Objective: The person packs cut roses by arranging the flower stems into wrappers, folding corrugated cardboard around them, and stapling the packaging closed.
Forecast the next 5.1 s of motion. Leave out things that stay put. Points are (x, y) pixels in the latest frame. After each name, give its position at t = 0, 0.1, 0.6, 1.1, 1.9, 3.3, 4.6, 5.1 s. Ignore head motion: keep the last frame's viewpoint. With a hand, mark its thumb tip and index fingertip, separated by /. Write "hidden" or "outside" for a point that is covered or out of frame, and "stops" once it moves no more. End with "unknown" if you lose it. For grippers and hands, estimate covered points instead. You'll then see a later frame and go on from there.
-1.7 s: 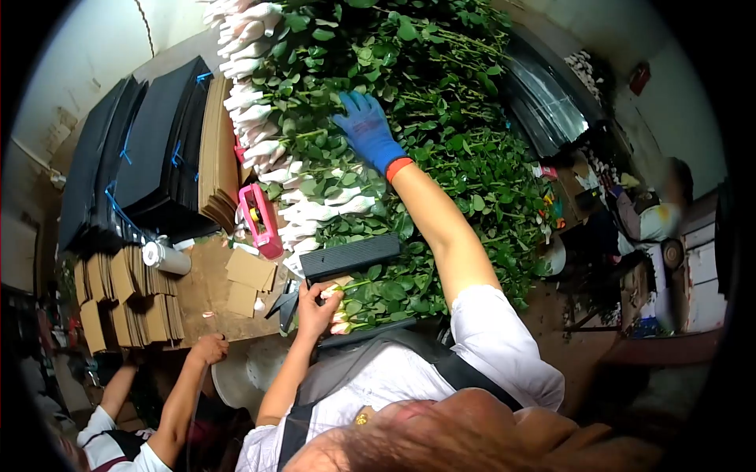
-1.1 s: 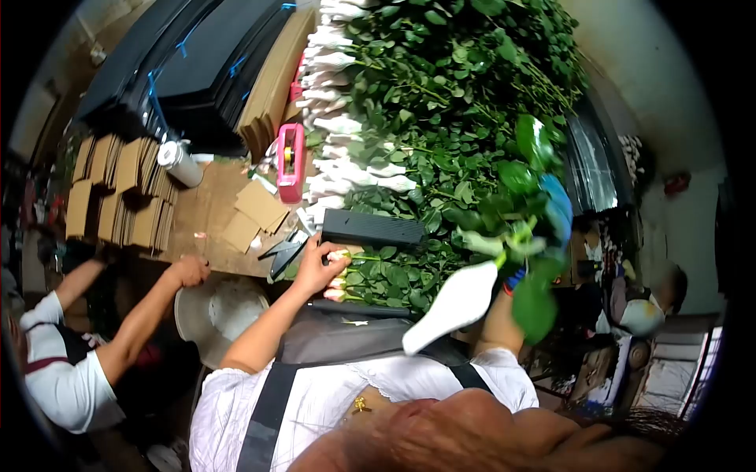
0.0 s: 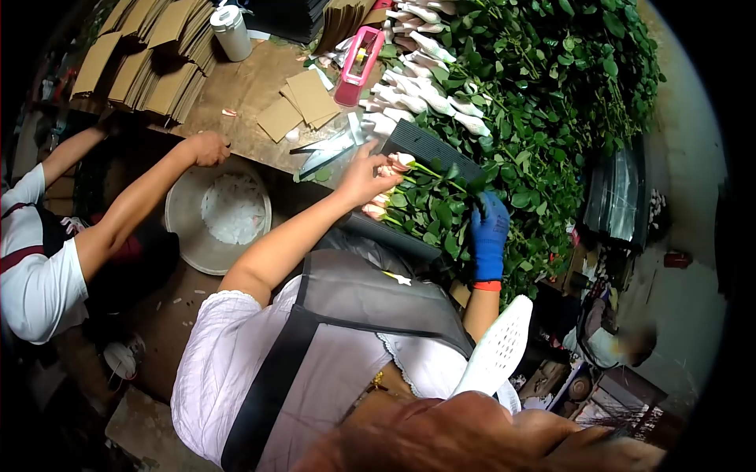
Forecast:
long-stemmed pink rose: (452, 184) (449, 190) (412, 177) (396, 162) hidden hidden hidden hidden
white mesh bud sleeve: (497, 347) (497, 347) (497, 347) (398, 187) hidden hidden hidden hidden
small brown cardboard piece: (313, 97) (313, 97) (313, 97) (313, 97) (313, 97) (407, 202) hidden (407, 168)
black corrugated wrapper with roses: (416, 196) (416, 196) (416, 196) (416, 196) (416, 196) (409, 190) (400, 195) (407, 191)
left hand: (396, 182)/(391, 165) (395, 182)/(389, 165) (396, 182)/(389, 164) (389, 179)/(386, 163) (388, 181)/(384, 165) (356, 177)/(357, 170) (406, 174)/(409, 167) (379, 215)/(397, 201)
right hand: (474, 209)/(478, 190) (485, 212)/(492, 193) (419, 188)/(417, 167) (408, 188)/(405, 161) (324, 168)/(326, 141) (421, 190)/(419, 201) (422, 195)/(427, 189) (435, 168)/(449, 146)

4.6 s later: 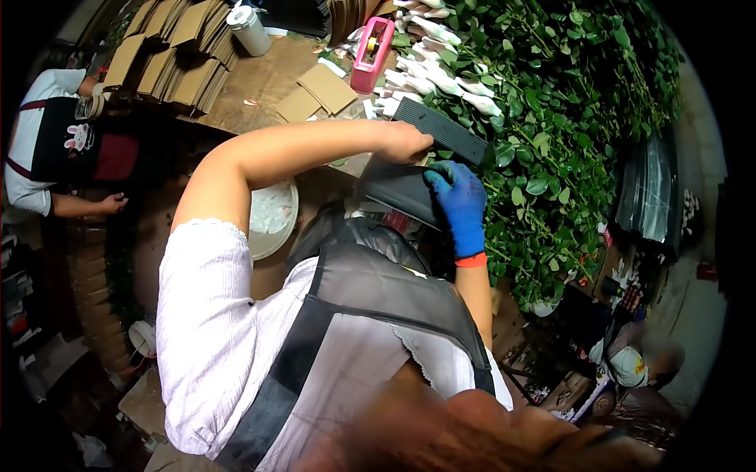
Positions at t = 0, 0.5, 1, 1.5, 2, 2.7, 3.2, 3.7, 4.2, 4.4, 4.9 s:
black corrugated wrapper with roses: (413, 179) (412, 171) (405, 175) (397, 173) (400, 170) (390, 175) (405, 179) (409, 182) (415, 198) (414, 192) (406, 185)
black and silver stapler: (338, 138) (338, 138) (338, 138) (349, 132) (360, 154) (369, 162) hidden hidden hidden (277, 229) (329, 198)
left hand: (415, 154)/(418, 148) (384, 195)/(403, 181) (387, 199)/(400, 186) (331, 147)/(336, 123) (331, 171)/(353, 147) (336, 177)/(344, 164) (298, 247)/(291, 237) (302, 280)/(295, 277) (307, 267)/(296, 270) (292, 245)/(278, 242) (312, 223)/(308, 208)
right hand: (428, 174)/(435, 169) (437, 143)/(451, 121) (420, 178)/(412, 167) (418, 197)/(412, 170) (419, 197)/(412, 168) (417, 192)/(410, 168) (415, 190)/(410, 168) (412, 186)/(407, 166) (403, 218)/(411, 177) (410, 223)/(412, 177) (410, 222)/(410, 177)

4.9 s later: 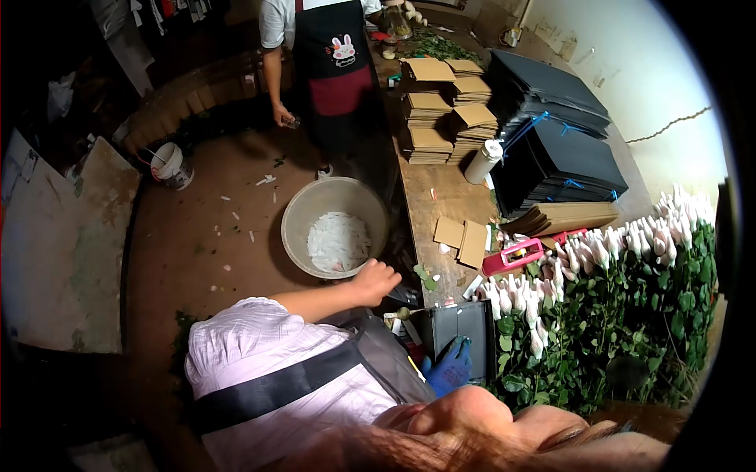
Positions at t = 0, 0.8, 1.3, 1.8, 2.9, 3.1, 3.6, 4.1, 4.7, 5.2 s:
black corrugated wrapper with roses: (458, 337) (462, 334) (461, 331) (463, 332) (488, 350) (474, 353) (468, 349) (468, 347) (461, 345) (469, 343)
black and silver stapler: (404, 294) (435, 294) (451, 292) (460, 296) (461, 330) (466, 397) (440, 397) (437, 393) (461, 284) (454, 282)
left hand: (380, 291)/(392, 282) (425, 277)/(437, 274) (425, 287)/(436, 285) (448, 281)/(451, 280) (451, 343)/(479, 329) (445, 356)/(490, 359) (444, 361)/(478, 363) (445, 361)/(472, 368) (457, 299)/(480, 283) (452, 286)/(470, 283)
right hand: (427, 361)/(461, 338) (429, 360)/(463, 335) (430, 360)/(464, 334) (428, 359)/(466, 334) (441, 334)/(486, 335) (450, 388)/(469, 394) (421, 404)/(440, 410) (421, 396)/(440, 404) (446, 393)/(454, 405) (478, 392)/(493, 393)

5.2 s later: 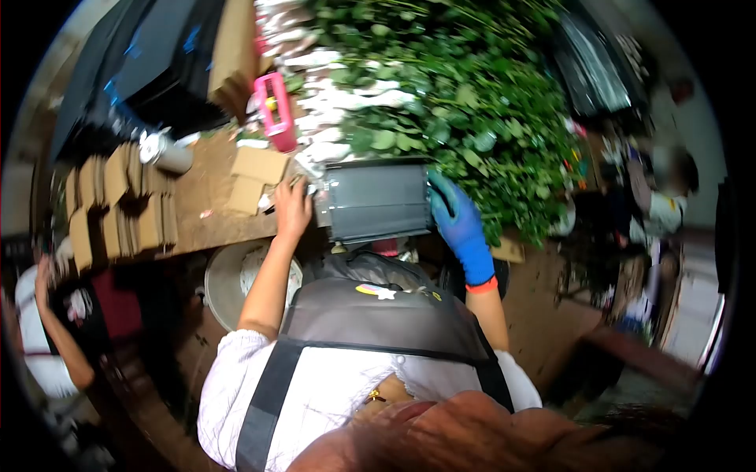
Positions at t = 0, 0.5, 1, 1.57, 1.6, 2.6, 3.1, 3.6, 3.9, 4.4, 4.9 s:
black corrugated wrapper with roses: (377, 203) (364, 199) (364, 199) (364, 200) (363, 199) (361, 193) (358, 201) (380, 194) (380, 194) (380, 194) (383, 201)
black and silver stapler: (302, 192) (293, 204) stops
left hand: (307, 197)/(303, 177) (272, 114)/(274, 127) (281, 142)/(275, 147) (356, 216)/(332, 223) (352, 221)/(326, 227) (267, 155)/(277, 163) (303, 144)/(302, 142) (438, 143)/(436, 134) (435, 147)/(437, 139) (290, 217)/(285, 208) (316, 208)/(324, 203)
right hand: (442, 193)/(446, 171) (401, 211)/(401, 188) (410, 225)/(412, 206) (407, 227)/(406, 207) (408, 227)/(408, 208) (285, 207)/(293, 206) (338, 228)/(328, 235) (446, 240)/(431, 240) (423, 229)/(423, 224) (357, 250)/(347, 229) (338, 242)/(359, 231)

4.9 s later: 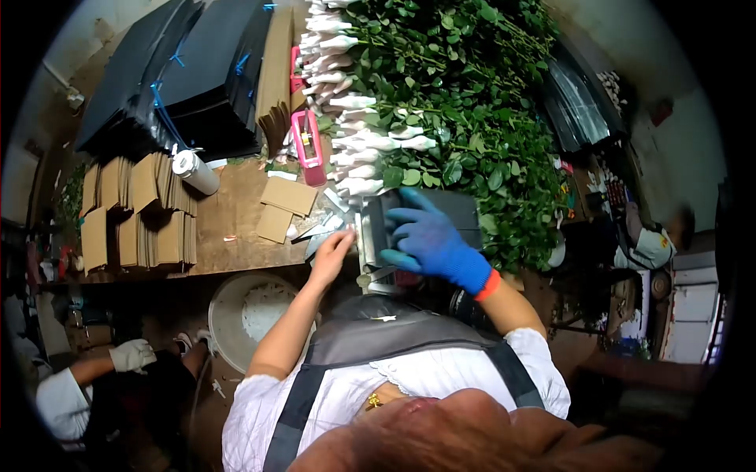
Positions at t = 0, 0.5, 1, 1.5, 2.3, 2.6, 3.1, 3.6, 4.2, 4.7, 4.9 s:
black corrugated wrapper with roses: (416, 229) (516, 306) (580, 402) (571, 434) (478, 468) outside outside hidden hidden hidden hidden
long brown corrugated cardboard sheet: (512, 282) (512, 282) (512, 282) (512, 282) (512, 282) (512, 282) (512, 282) (512, 282) (507, 264) (546, 361) (538, 388)
left hand: (350, 236)/(355, 233) (488, 322)/(511, 258) (545, 430)/(591, 400) (547, 439)/(574, 422) (502, 455)/(518, 460) outside (486, 445)/(491, 446) (423, 319)/(423, 307) (413, 323)/(414, 313) (523, 360)/(542, 355) (521, 376)/(539, 381)
right hand: (389, 258)/(404, 250) (545, 324)/(532, 299) (606, 424)/(612, 410) (590, 460)/(595, 447) outside outside outside (488, 355)/(504, 340) (503, 289)/(502, 289) (561, 404)/(554, 390) (555, 409)/(580, 393)

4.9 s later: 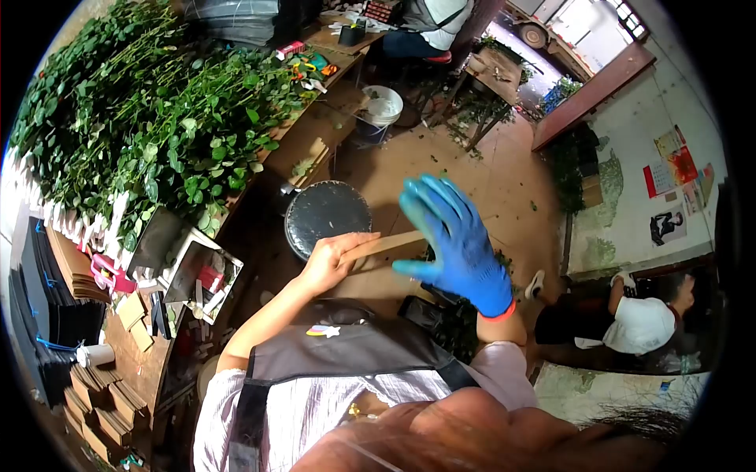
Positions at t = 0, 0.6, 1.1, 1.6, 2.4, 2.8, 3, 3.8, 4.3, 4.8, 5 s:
long brown corrugated cardboard sheet: (390, 243) (194, 156) (98, 226) (166, 262) (189, 255) (190, 241) (209, 251) (207, 245) (196, 261) (175, 256) (182, 257)
small brown cardboard piece: (130, 310) (130, 310) (130, 310) (130, 310) (130, 310) (130, 310) (130, 316) (194, 264) (197, 273) (182, 276) (180, 275)
left hand: (352, 254)/(378, 236) (208, 267)/(211, 270) (130, 270)/(146, 258) (165, 304)/(177, 318) (196, 279)/(172, 259) (199, 277)/(175, 259) (200, 272)/(172, 256) (190, 277)/(183, 264) (179, 286)/(178, 282) (185, 287)/(178, 271) (185, 289)/(176, 272)
right hand: (402, 256)/(401, 203) (164, 92)/(136, 73) (32, 184)/(20, 190) (135, 238)/(134, 230) (150, 246)/(138, 238) (163, 311)/(156, 305) (123, 316)/(116, 311) (177, 268)/(184, 264) (182, 269)/(192, 263) (180, 285)/(168, 285) (188, 195)/(189, 196)

